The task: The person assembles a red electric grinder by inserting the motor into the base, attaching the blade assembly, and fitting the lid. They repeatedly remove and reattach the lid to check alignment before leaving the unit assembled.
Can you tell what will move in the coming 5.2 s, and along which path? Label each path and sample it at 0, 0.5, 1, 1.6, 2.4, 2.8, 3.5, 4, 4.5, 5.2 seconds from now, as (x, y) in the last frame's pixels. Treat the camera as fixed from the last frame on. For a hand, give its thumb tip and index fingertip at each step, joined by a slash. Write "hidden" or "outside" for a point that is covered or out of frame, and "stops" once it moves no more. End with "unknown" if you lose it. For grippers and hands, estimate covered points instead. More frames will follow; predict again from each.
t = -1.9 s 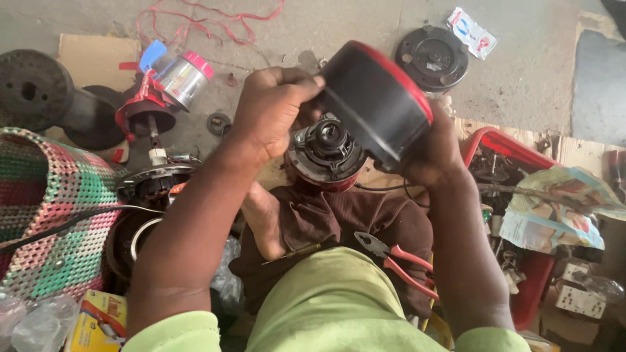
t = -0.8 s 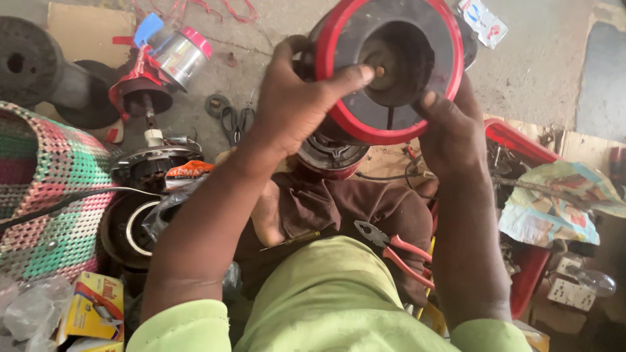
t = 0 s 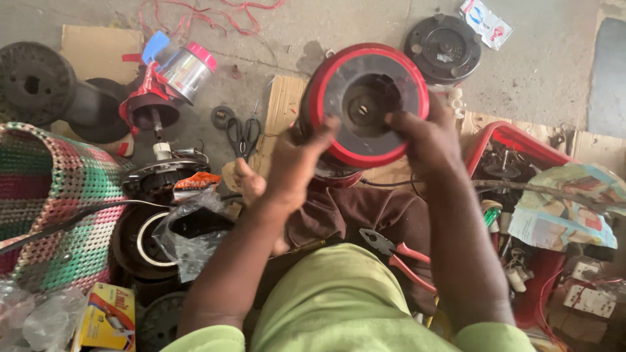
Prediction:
black grinder lid with red rim: (364, 108) (350, 109) (354, 121) (342, 97) (350, 110) (347, 124) (344, 126) (342, 128) (333, 130) (340, 119)
left hand: (335, 120)/(332, 120) (333, 114)/(317, 99) (338, 127)/(321, 96) (327, 99)/(324, 108) (310, 105)/(306, 147) (330, 128)/(316, 147) (327, 133)/(322, 144) (325, 136)/(314, 163) (276, 144)/(294, 153) (296, 140)/(304, 160)
right hand: (393, 116)/(398, 84) (406, 77)/(399, 66) (425, 92)/(405, 89) (389, 93)/(380, 85) (392, 95)/(379, 84) (386, 105)/(374, 91) (385, 108)/(370, 87) (380, 109)/(367, 94) (322, 120)/(356, 68) (312, 127)/(357, 63)

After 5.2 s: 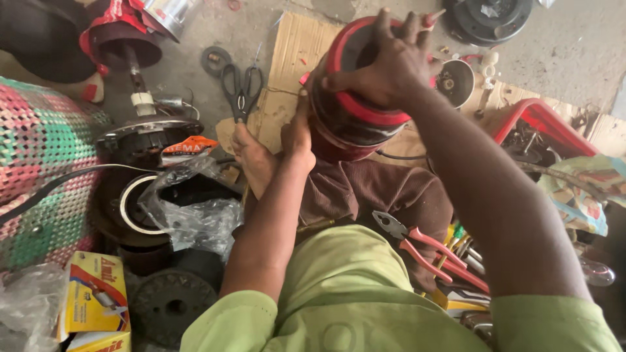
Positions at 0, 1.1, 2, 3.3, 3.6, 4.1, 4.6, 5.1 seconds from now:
black grinder lid with red rim: (362, 80) (459, 129) (449, 127) (456, 123) (453, 127) (448, 127) (447, 129) (444, 133)
red grinder base with motor: (342, 142) (374, 109) stops
left hand: (302, 97)/(306, 117) (335, 103)/(346, 107) (349, 97)/(344, 90) (354, 98)/(339, 87) stops
right hand: (329, 88)/(391, 8) (481, 160)/(491, 94) (465, 157)/(501, 82) (475, 154)/(500, 77) (471, 140)/(501, 86) (467, 137)/(504, 89) (468, 133)/(507, 97) (468, 114)/(505, 109)

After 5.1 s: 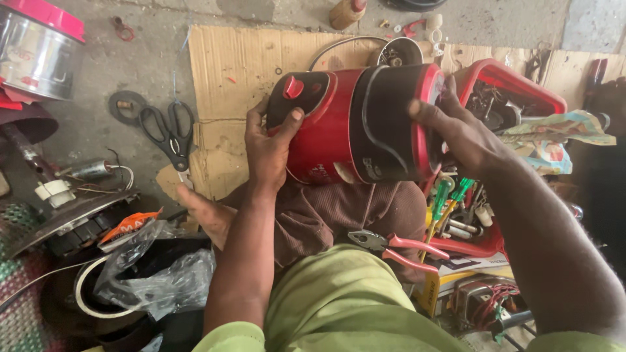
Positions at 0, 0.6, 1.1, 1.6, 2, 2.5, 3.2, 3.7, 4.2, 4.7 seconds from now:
black grinder lid with red rim: (399, 123) (399, 123) (398, 125) (404, 121) (367, 129) (352, 131) (371, 112) (377, 113) (374, 110) (366, 123)
red grinder base with motor: (313, 127) (315, 127) (313, 127) (321, 126) (289, 128) (269, 129) (293, 134) (301, 127) (301, 126) (294, 130)
left hand: (295, 113)/(278, 97) (297, 111)/(280, 95) (297, 111)/(279, 95) (304, 112)/(284, 95) (263, 105)/(260, 99) (242, 108)/(246, 105) (261, 117)/(267, 106) (272, 108)/(274, 98) (272, 108)/(279, 103) (264, 112)/(267, 105)
right hand: (419, 106)/(456, 81) (452, 135)/(452, 99) (435, 167)/(449, 77) (428, 148)/(453, 66) (396, 191)/(425, 79) (357, 199)/(400, 95) (379, 136)/(406, 32) (384, 121)/(416, 30) (392, 138)/(417, 15) (377, 164)/(402, 45)

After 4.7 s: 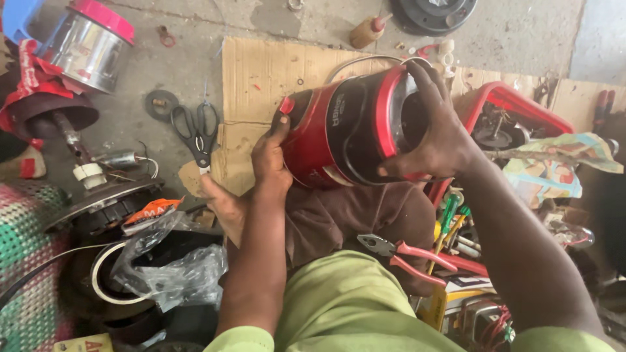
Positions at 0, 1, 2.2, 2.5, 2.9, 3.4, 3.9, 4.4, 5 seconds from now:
black grinder lid with red rim: (379, 125) (514, 130) (438, 139) (438, 139) (438, 139) (438, 139) (438, 139) (438, 139) (463, 137)
red grinder base with motor: (308, 139) (324, 136) (320, 137) (318, 136) stops
left hand: (282, 119)/(285, 114) (264, 120)/(271, 113) (260, 119)/(269, 115) (261, 119)/(270, 114) (262, 119)/(269, 115) (263, 119)/(269, 115) (261, 119)/(268, 116) (254, 121)/(265, 115) (254, 122)/(266, 116)
right hand: (387, 170)/(414, 61) (544, 147)/(519, 109) (478, 138)/(478, 140) (359, 163)/(372, 119) (355, 159)/(369, 113) (358, 150)/(370, 116) (363, 156)/(380, 114) (471, 171)/(449, 171) (470, 168)/(443, 155)

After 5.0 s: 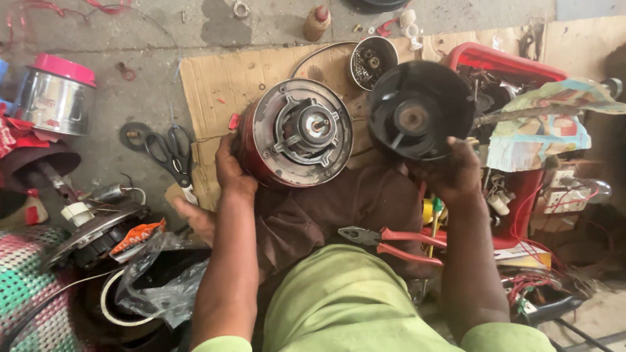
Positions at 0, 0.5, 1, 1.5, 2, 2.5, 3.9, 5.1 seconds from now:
black grinder lid with red rim: (422, 110) (448, 103) (546, 109) (464, 113) (475, 111) (450, 108) (297, 121) (298, 137)
left hand: (232, 133)/(243, 125) (235, 132)/(245, 122) (235, 129)/(246, 118) (237, 127)/(248, 118) (237, 126)/(250, 118) (237, 128)/(249, 117) (247, 120)/(258, 114) (251, 119)/(259, 117)
right hand: (454, 139)/(427, 130) (499, 126)/(453, 111) (594, 149)/(556, 79) (550, 112)/(513, 75) (570, 91)/(527, 71) (534, 84)/(490, 63) (346, 160)/(341, 98) (346, 167)/(340, 99)

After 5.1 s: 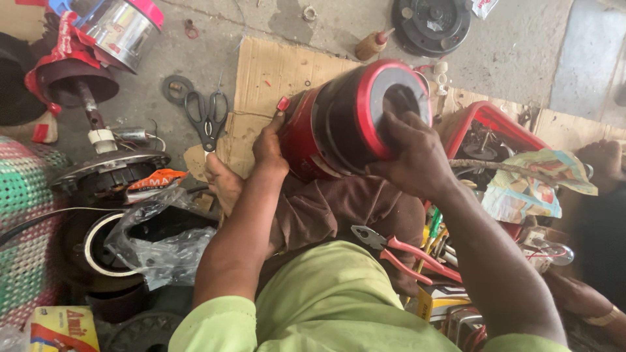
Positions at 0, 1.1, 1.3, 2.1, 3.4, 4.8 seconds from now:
black grinder lid with red rim: (374, 117) (371, 120) (370, 121) (397, 114) (392, 116) (387, 118)
red grinder base with motor: (305, 137) (306, 137) (305, 137) (327, 130) (318, 134) (317, 134)
left hand: (279, 113)/(285, 114) (282, 112)/(286, 113) (282, 114)/(286, 115) (304, 111)/(308, 112) (290, 117)/(298, 122) (293, 119)/(299, 120)
right hand: (370, 172)/(383, 111) (394, 157)/(410, 65) (394, 162)/(412, 69) (436, 148)/(434, 63) (398, 143)/(421, 57) (398, 151)/(417, 61)

